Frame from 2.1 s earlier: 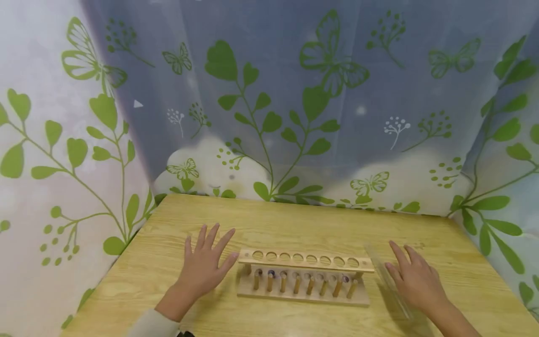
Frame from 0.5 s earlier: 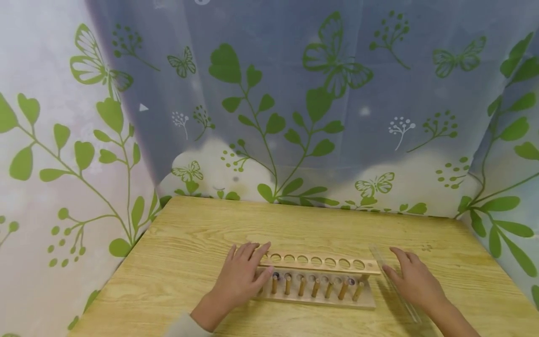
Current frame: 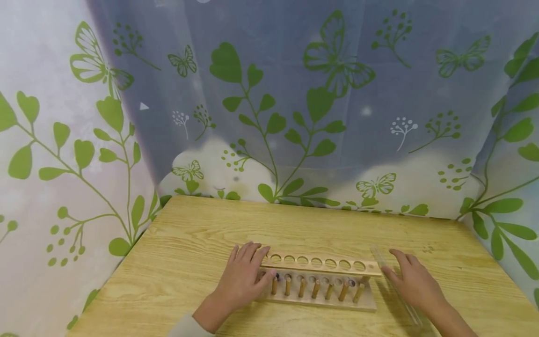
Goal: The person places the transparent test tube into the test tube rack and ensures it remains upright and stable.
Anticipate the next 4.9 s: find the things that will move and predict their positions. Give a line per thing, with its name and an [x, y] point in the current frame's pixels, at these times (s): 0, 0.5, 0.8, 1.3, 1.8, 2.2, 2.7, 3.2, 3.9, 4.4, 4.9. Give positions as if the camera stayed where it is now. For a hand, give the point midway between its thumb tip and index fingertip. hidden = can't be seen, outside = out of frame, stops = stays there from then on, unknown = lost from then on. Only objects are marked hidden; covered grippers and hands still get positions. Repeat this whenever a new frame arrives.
transparent test tube: [398, 289] [398, 289] [398, 289] [398, 289] [398, 289] [398, 289] [397, 288] [397, 288] [394, 283] [388, 265] [386, 252]
right hand: [378, 254] [376, 257] [376, 258] [377, 260] [378, 260] [378, 256] [377, 257] [377, 259] [378, 257] [373, 245] [375, 234]

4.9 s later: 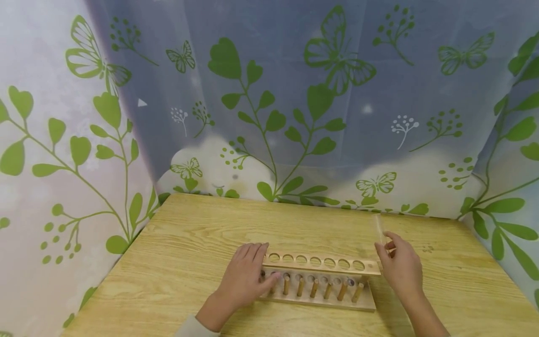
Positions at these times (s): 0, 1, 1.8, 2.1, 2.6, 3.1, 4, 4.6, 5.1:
transparent test tube: [386, 252] [388, 239] [390, 237] [390, 237] [387, 238] [385, 236] [380, 236] [377, 236] [374, 236]
right hand: [374, 234] [380, 221] [390, 220] [390, 220] [388, 220] [385, 221] [378, 222] [375, 224] [371, 225]

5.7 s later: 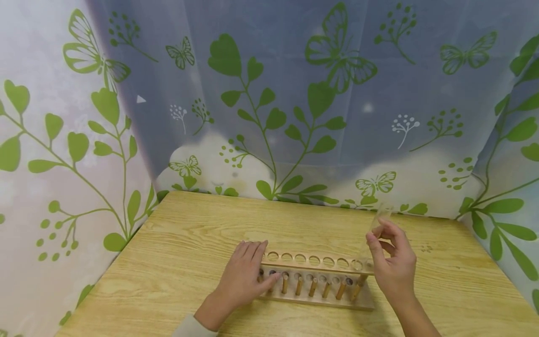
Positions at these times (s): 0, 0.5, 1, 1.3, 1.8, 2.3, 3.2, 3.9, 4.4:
transparent test tube: [372, 236] [371, 236] [370, 237] [370, 238] [369, 238] [368, 240] [365, 242] stops
right hand: [369, 225] [368, 226] [368, 226] [368, 227] [368, 228] [366, 229] [361, 228] stops

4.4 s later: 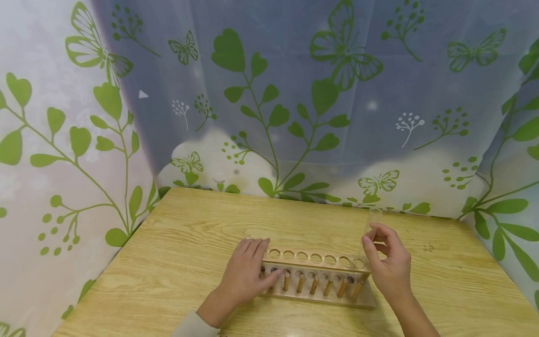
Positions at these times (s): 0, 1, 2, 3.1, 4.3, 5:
transparent test tube: [365, 242] [363, 244] [359, 247] [358, 249] stops
right hand: [361, 227] [360, 228] [353, 232] stops

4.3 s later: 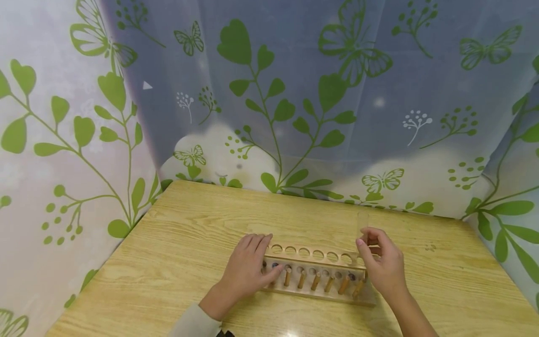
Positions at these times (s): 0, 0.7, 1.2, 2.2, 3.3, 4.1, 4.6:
right hand: [355, 233] [355, 232] [354, 232] [354, 233] [364, 236] stops

